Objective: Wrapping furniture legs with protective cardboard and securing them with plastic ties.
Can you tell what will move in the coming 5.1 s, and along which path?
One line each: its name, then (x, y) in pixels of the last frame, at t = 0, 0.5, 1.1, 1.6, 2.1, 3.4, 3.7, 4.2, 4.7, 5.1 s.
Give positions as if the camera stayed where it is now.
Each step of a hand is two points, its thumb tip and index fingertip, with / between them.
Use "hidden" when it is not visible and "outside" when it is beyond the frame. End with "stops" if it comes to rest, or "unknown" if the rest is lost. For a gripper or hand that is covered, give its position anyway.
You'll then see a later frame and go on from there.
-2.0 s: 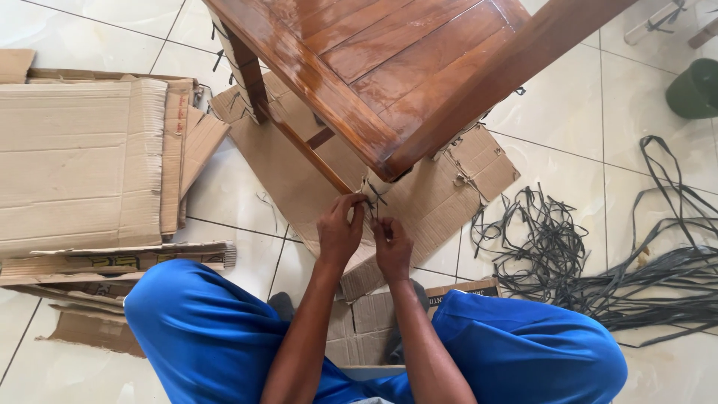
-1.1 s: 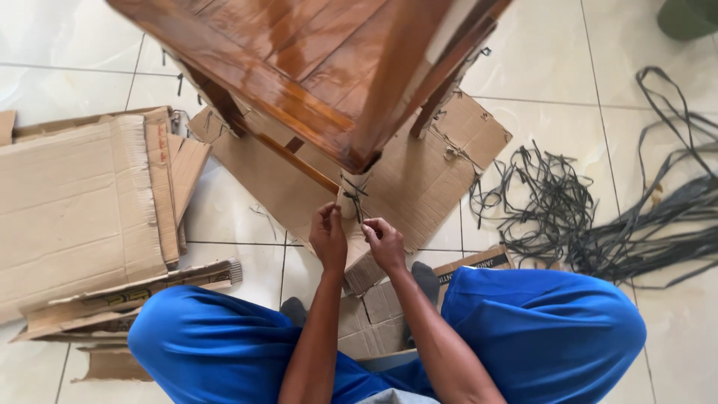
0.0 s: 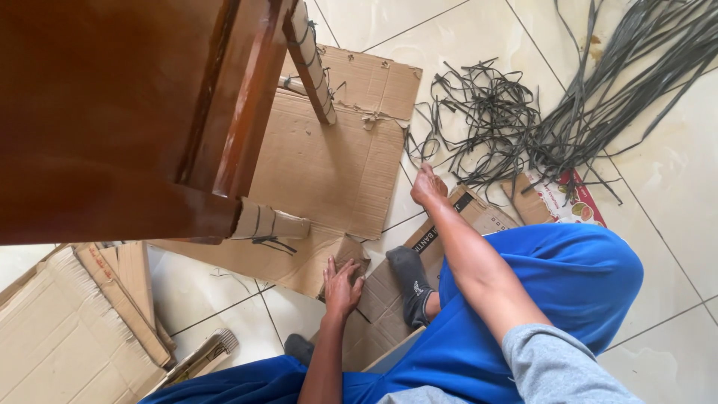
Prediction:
black plastic tie: (424, 156) (378, 219) (308, 263) (284, 265) (236, 233) (264, 265) (268, 270) (268, 262) (263, 269) (264, 267)
left hand: (363, 280)/(360, 266) (351, 272)/(349, 261) (305, 260)/(305, 261) (252, 276)/(257, 276) (214, 248)/(195, 231) (265, 264)/(266, 262) (265, 269)/(266, 271) (271, 272)/(271, 270) (276, 269)/(275, 264) (273, 280)/(272, 270)
right hand: (422, 187)/(422, 176) (365, 230)/(360, 225) (313, 266)/(309, 263) (302, 258)/(308, 260) (259, 212)/(258, 214) (273, 267)/(272, 268) (272, 278)/(269, 277) (287, 261)/(287, 267) (255, 283)/(252, 277) (260, 275)/(264, 270)

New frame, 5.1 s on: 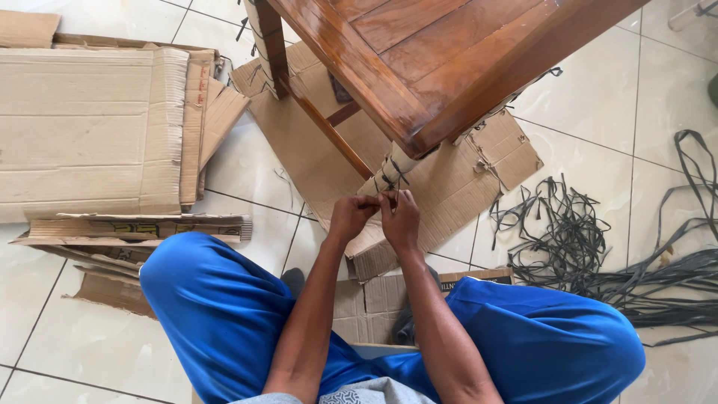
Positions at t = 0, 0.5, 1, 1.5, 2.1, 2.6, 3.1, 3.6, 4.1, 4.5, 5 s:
left hand: (376, 210)/(380, 202) (370, 200)/(368, 200) (375, 189)/(375, 191) (379, 194)/(374, 193) (374, 196)/(370, 186) (374, 192)/(371, 188) (364, 183)/(369, 187) (377, 192)/(375, 191) (377, 198)/(373, 189) (376, 193)/(373, 193) (374, 185)/(370, 186)
right hand: (380, 198)/(383, 197) (378, 203)/(374, 196) (379, 199)/(378, 201) (382, 199)/(377, 194) (378, 200)/(375, 200) (378, 200)/(374, 196) (376, 199)/(376, 203) (384, 198)/(384, 197) (380, 200)/(377, 196) (381, 200)/(378, 196) (392, 205)/(392, 202)

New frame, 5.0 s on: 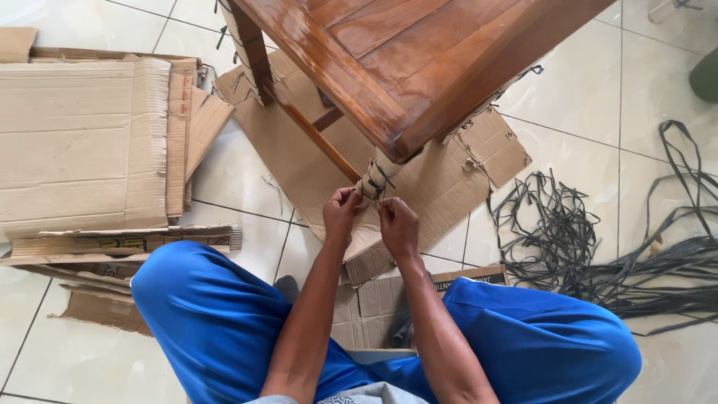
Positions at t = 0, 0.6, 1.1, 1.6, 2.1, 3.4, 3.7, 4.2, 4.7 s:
black plastic tie: hidden hidden hidden hidden hidden (507, 232) (493, 238) (388, 234) (388, 224)
left hand: (362, 190)/(358, 191) (354, 180)/(352, 181) (354, 190)/(354, 192) (349, 185)/(347, 185) (387, 231)/(384, 232) (411, 278)/(412, 276) (408, 277)/(409, 275) (386, 246)/(389, 250) (384, 250)/(385, 254)
right hand: (380, 209)/(381, 206) (385, 205)/(384, 205) (384, 198)/(387, 197) (383, 200)/(385, 202) (429, 231)/(429, 231) (498, 258)/(501, 251) (480, 260)/(484, 251) (395, 265)/(390, 263) (389, 230)/(387, 231)

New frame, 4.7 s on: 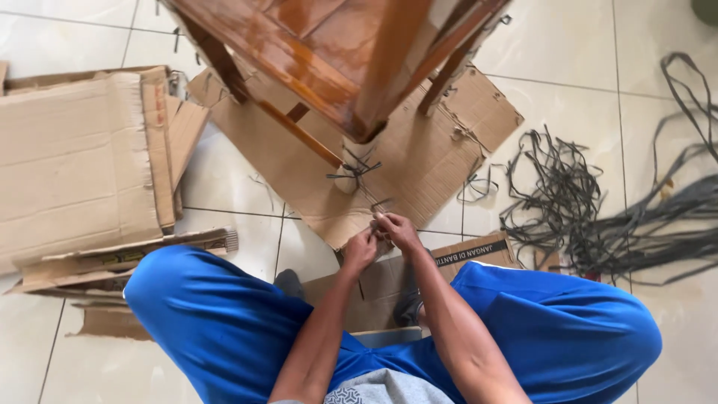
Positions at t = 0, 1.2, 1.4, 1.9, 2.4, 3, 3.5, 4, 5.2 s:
black plastic tie: (376, 210) (342, 176) (333, 180) (335, 191) (344, 184) (349, 191) (351, 194) (351, 205) (344, 198)
left hand: (375, 236)/(377, 240) (335, 191)/(337, 183) (324, 188)/(312, 173) (327, 190)/(327, 193) (332, 194)/(332, 196) (347, 203)/(347, 202) (355, 202)/(355, 203) (355, 211)/(353, 210) (330, 196)/(341, 207)
right hand: (377, 216)/(376, 216) (362, 158)/(364, 157) (343, 165)/(339, 166) (347, 176)/(347, 176) (361, 184)/(363, 187) (359, 207)/(361, 204) (352, 219)/(351, 217) (357, 214)/(355, 210) (348, 207)/(350, 207)

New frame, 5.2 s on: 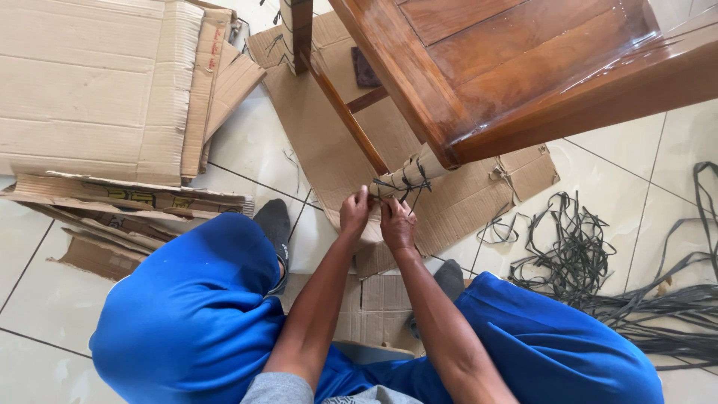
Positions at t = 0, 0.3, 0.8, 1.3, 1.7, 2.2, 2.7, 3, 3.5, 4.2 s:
left hand: (367, 188)/(370, 201) (368, 186)/(372, 198) (378, 196)/(380, 197) (376, 201)/(375, 195) (378, 203)/(375, 194) (378, 200)/(376, 201) (379, 203)/(379, 196) (376, 202)/(369, 197) (375, 193)/(369, 196) (368, 175)/(364, 175)

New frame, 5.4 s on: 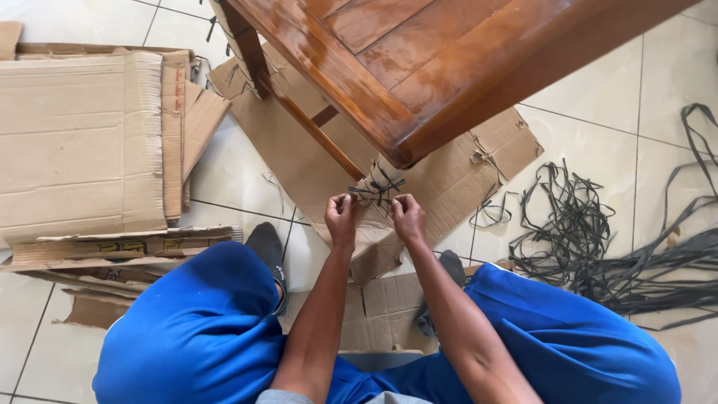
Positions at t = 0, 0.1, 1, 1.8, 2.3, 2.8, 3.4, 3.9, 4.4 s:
black plastic tie: hidden hidden (487, 213) (487, 213) (487, 219) (397, 225) (367, 217) (357, 180) (366, 175)
left hand: (348, 195)/(349, 194) (350, 194)/(347, 193) (379, 210)/(371, 201) (393, 237)/(397, 229) (392, 239)/(396, 231) (399, 231)/(394, 225) (364, 213)/(366, 217) (343, 184)/(341, 182) (344, 175)/(343, 158)
right hand: (393, 203)/(393, 201) (402, 203)/(402, 202) (458, 230)/(458, 226) (479, 231)/(475, 226) (490, 237)/(488, 223) (402, 238)/(401, 235) (389, 232)/(391, 233) (429, 194)/(426, 197) (397, 170)/(391, 167)

